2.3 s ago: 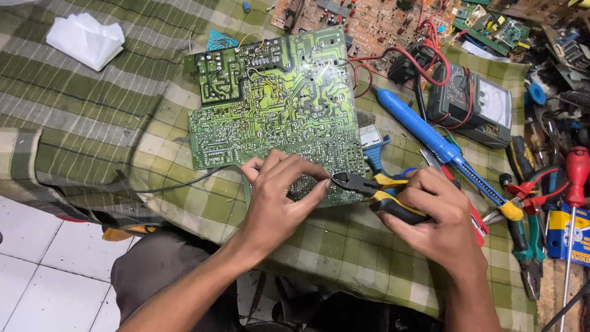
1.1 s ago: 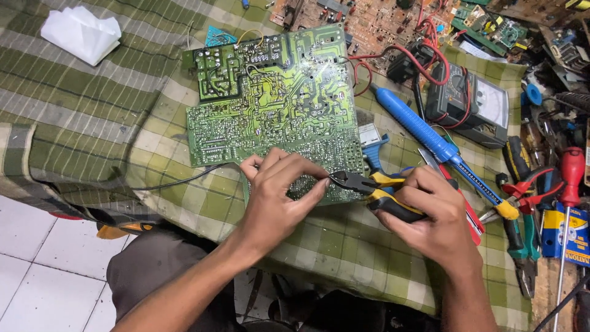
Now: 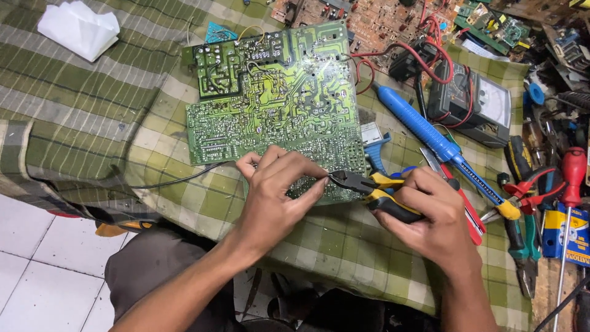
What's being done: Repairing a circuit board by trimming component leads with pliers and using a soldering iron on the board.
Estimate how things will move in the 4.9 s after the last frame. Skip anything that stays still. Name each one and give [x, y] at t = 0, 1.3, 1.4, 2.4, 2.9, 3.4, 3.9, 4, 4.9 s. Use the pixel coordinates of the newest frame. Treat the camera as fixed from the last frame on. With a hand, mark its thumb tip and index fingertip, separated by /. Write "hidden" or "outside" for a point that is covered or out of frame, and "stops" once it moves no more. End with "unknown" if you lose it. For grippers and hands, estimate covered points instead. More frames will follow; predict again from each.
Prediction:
right hand: [382, 199]/[401, 213] [382, 198]/[404, 211] [382, 198]/[403, 211] [384, 201]/[407, 220] [384, 199]/[407, 217] [379, 199]/[407, 218] [387, 205]/[414, 222] [388, 209]/[413, 224] [391, 200]/[413, 221]

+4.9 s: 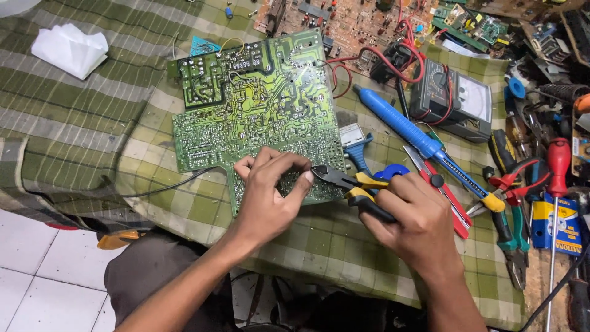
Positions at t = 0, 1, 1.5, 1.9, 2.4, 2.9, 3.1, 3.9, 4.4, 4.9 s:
yellow and black cutting pliers: [357, 188] [358, 188] [361, 189] [362, 192] [359, 188] [360, 192] [364, 195] [374, 185] [360, 193] [359, 192]
left hand: [305, 176]/[308, 173] [306, 174]/[308, 173] [309, 175]/[310, 173] [313, 175]/[313, 175] [312, 177]/[313, 169] stops
right hand: [366, 196]/[387, 215] [362, 204]/[386, 217] [374, 198]/[392, 218] [362, 212]/[384, 220] [362, 203]/[387, 213] [355, 212]/[384, 217] [361, 214]/[387, 226] [369, 206]/[396, 219] [360, 213]/[383, 217] [360, 211]/[384, 217]

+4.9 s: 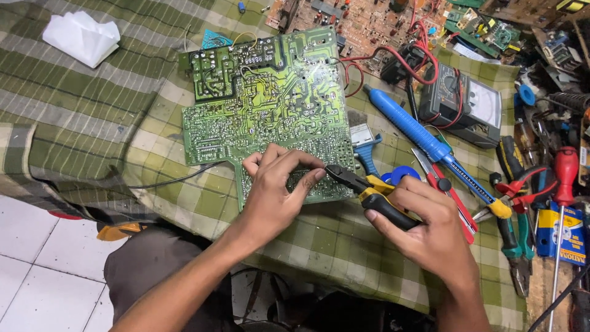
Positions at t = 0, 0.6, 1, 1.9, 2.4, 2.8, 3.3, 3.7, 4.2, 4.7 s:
yellow and black cutting pliers: [371, 192] [367, 193] [368, 189] [414, 170] [372, 188] stops
right hand: [371, 211]/[395, 218] [373, 207]/[399, 226] [375, 197]/[398, 220] [411, 181]/[424, 200] [375, 203]/[397, 217] [370, 204]/[391, 216] [369, 205]/[391, 215] [371, 209]/[399, 224] [372, 204]/[394, 219] [368, 209]/[400, 226]

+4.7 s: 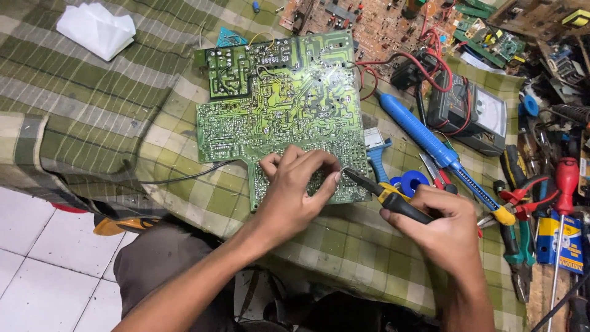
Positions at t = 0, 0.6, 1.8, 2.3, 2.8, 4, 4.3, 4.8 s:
yellow and black cutting pliers: [385, 194] [415, 189] [383, 195] [384, 194] [384, 194] [385, 193] [386, 197] [390, 198]
right hand: [383, 212]/[416, 230] [409, 209]/[428, 220] [382, 212]/[416, 225] [384, 212]/[407, 224] [387, 204]/[411, 224] [387, 209]/[416, 223] [388, 207]/[415, 225] [391, 216]/[418, 229]

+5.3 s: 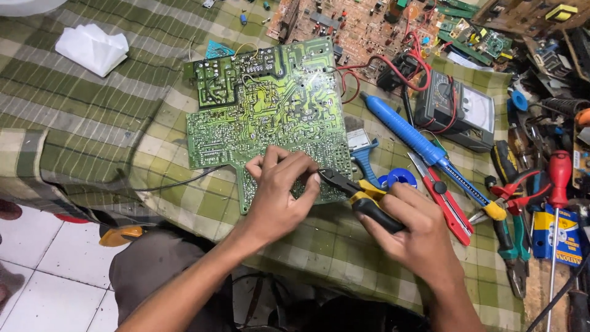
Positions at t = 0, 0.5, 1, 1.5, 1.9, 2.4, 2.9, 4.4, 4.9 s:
yellow and black cutting pliers: [361, 193] [360, 188] [358, 187] [364, 186] [367, 186] [375, 192] [386, 170] [379, 182] [379, 182]
short thin wire: hidden hidden hidden hidden hidden hidden hidden [363, 241] [367, 253]
left hand: [318, 178]/[318, 176] [316, 169]/[315, 174] [315, 169]/[314, 172] [317, 173]/[316, 172] [316, 177]/[318, 173] [312, 190]/[312, 186] [314, 200]/[313, 198] [357, 252]/[357, 242] [358, 259]/[358, 257]
right hand: [361, 214]/[388, 221] [359, 201]/[385, 218] [356, 199]/[378, 215] [358, 205]/[385, 221] [363, 204]/[385, 219] [371, 210]/[391, 218] [379, 187]/[397, 190] [375, 235]/[375, 231] [373, 246]/[373, 244]

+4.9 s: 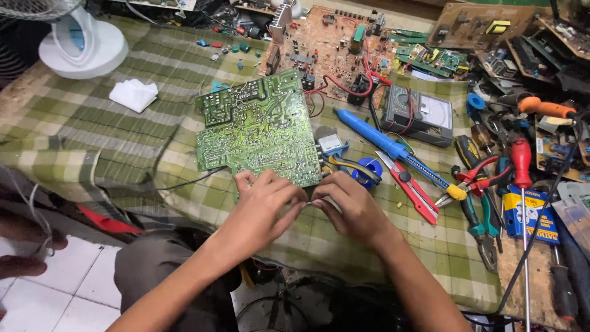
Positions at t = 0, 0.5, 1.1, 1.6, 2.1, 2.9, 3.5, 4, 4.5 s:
short thin wire: [309, 203] [292, 201] [282, 206] [283, 210] [275, 210] [283, 206] stops
left hand: [302, 207]/[302, 205] [287, 204]/[285, 200] [279, 211]/[276, 204] [275, 213]/[273, 208] [270, 211]/[269, 208] [272, 212]/[274, 204] [274, 207]/[272, 207] [272, 206]/[269, 205] [271, 203]/[266, 208]
right hand: [313, 198]/[313, 196] [298, 199]/[300, 194] [290, 207]/[289, 201] [290, 205]/[294, 206] [285, 206]/[282, 209] [288, 208]/[290, 203] [288, 207]/[285, 204] [285, 206]/[285, 206] [290, 207]/[290, 204]

